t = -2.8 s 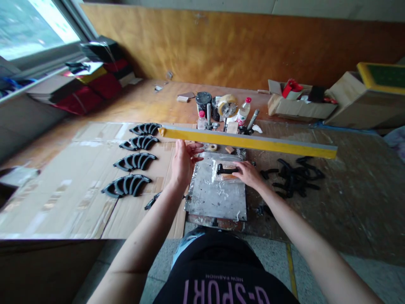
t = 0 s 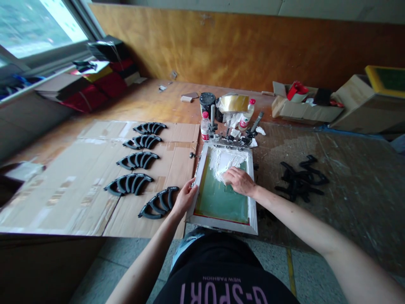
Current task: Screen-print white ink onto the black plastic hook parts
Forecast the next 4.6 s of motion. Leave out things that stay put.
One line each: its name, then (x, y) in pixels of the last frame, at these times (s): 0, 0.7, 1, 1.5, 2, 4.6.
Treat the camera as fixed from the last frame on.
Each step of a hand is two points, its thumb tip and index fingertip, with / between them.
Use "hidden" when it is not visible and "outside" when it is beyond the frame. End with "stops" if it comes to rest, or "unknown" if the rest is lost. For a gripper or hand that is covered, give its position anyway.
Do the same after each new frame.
aluminium screen-printing frame with green mesh: (224, 186) (253, 144) (252, 143) (252, 143) (252, 143) (231, 185)
small wooden squeegee: (227, 177) (241, 133) stops
black plastic hook: hidden (228, 171) (223, 172) (141, 228) (140, 222) hidden
nested bunch of black hooks: hidden hidden hidden (161, 202) (159, 203) (179, 129)
left hand: (198, 186)/(197, 180) (184, 136)/(197, 138) (210, 172)/(215, 176) (145, 225)/(150, 228) (156, 217)/(146, 218) (189, 164)/(198, 167)
right hand: (229, 176)/(225, 178) (244, 165)/(245, 160) (225, 180)/(226, 179) (275, 183)/(280, 189) unknown

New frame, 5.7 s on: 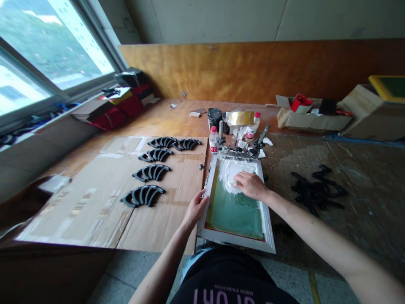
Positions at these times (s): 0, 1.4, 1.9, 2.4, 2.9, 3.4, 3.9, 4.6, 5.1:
aluminium screen-printing frame with green mesh: (235, 201) (232, 159) (251, 156) (238, 194) (235, 200) (234, 199) (245, 183) (262, 157) (262, 157)
small wooden squeegee: (235, 182) (248, 147) (248, 147) (248, 147) (237, 178) (238, 188) (244, 146) stops
black plastic hook: hidden hidden (245, 181) hidden hidden hidden hidden (180, 186) (183, 191)
black plastic hook: hidden hidden hidden hidden hidden hidden hidden (282, 222) (239, 185)
left hand: (209, 196)/(207, 190) (192, 189)/(188, 196) (196, 152)/(200, 158) (200, 179)/(207, 182) (208, 198)/(205, 191) (209, 197)/(206, 192) (198, 166)/(205, 165) (186, 188)/(188, 200) (191, 163)/(196, 171)

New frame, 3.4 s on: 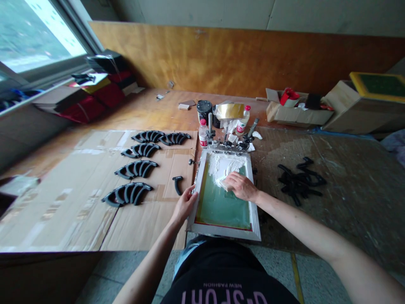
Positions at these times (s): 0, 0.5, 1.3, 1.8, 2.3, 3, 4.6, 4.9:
aluminium screen-printing frame with green mesh: (225, 193) (234, 177) (251, 150) (251, 150) (229, 193) (225, 191) (242, 152) (242, 152)
small wooden squeegee: (227, 182) (233, 139) (233, 139) (233, 139) (233, 139) (227, 173) (236, 138) (236, 138)
black plastic hook: hidden hidden (269, 212) (229, 179) hidden hidden hidden (170, 193)
black plastic hook: hidden hidden hidden hidden hidden hidden (290, 191) (264, 176)
left hand: (198, 192)/(196, 187) (185, 161)/(194, 160) (175, 184)/(178, 196) (179, 158)/(185, 166) (194, 181)/(197, 177) (198, 191)/(197, 186) unknown
right hand: (229, 184)/(224, 185) (258, 151)/(258, 147) (273, 202)/(261, 199) (236, 183)/(230, 179) (253, 162)/(250, 154) (229, 179)/(226, 181) (293, 186)/(298, 188) (262, 179)/(264, 178)

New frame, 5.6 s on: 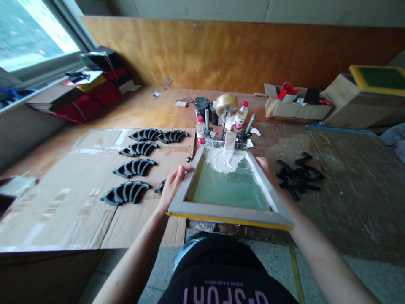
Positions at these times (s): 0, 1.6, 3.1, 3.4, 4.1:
aluminium screen-printing frame with green mesh: (228, 184) (245, 141) (241, 147) (226, 189) (222, 188)
small wooden squeegee: (230, 141) (230, 141) (230, 141) (230, 141) (224, 173)
left hand: (186, 168)/(194, 171) (178, 143)/(194, 145) (180, 134)/(199, 141) (190, 177)/(195, 174) (196, 188)/(195, 182)
right hand: (250, 161)/(246, 157) (239, 170)/(240, 161) (227, 178)/(223, 174) (254, 161)/(250, 157) (229, 175)/(227, 179)

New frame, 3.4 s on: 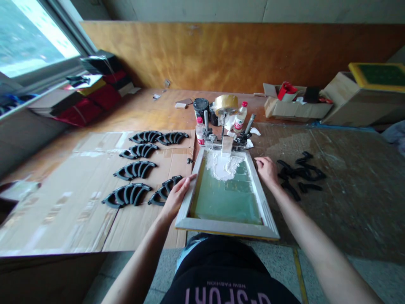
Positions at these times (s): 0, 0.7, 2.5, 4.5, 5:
aluminium screen-printing frame with green mesh: (226, 190) (223, 189) (253, 151) stops
small wooden squeegee: (227, 145) (226, 174) (227, 137) stops
black plastic hook: hidden hidden (282, 178) hidden (221, 175)
left hand: (190, 179)/(195, 176) (196, 190)/(195, 184) (155, 205)/(160, 216) (179, 156)/(174, 154) (175, 145)/(176, 145)
right hand: (254, 162)/(250, 158) (229, 176)/(227, 180) (279, 180)/(285, 182) unknown

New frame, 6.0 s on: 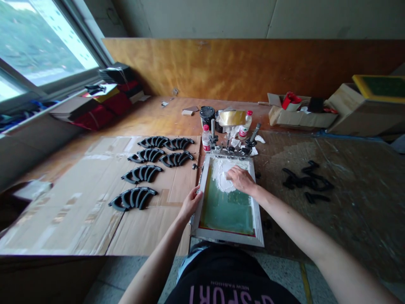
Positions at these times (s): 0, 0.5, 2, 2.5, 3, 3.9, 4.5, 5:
aluminium screen-printing frame with green mesh: (229, 198) (229, 199) (245, 158) (245, 158) (245, 158) (234, 194) (227, 197) (230, 199)
small wooden squeegee: (228, 175) (229, 185) (234, 145) (234, 145) (234, 145) (234, 145) (232, 185) (230, 164)
black plastic hook: hidden hidden hidden (278, 183) (239, 183) hidden hidden hidden
right hand: (233, 177)/(230, 179) (230, 185)/(227, 185) (306, 162)/(309, 164) (279, 185)/(281, 186) (241, 187)/(241, 185) unknown

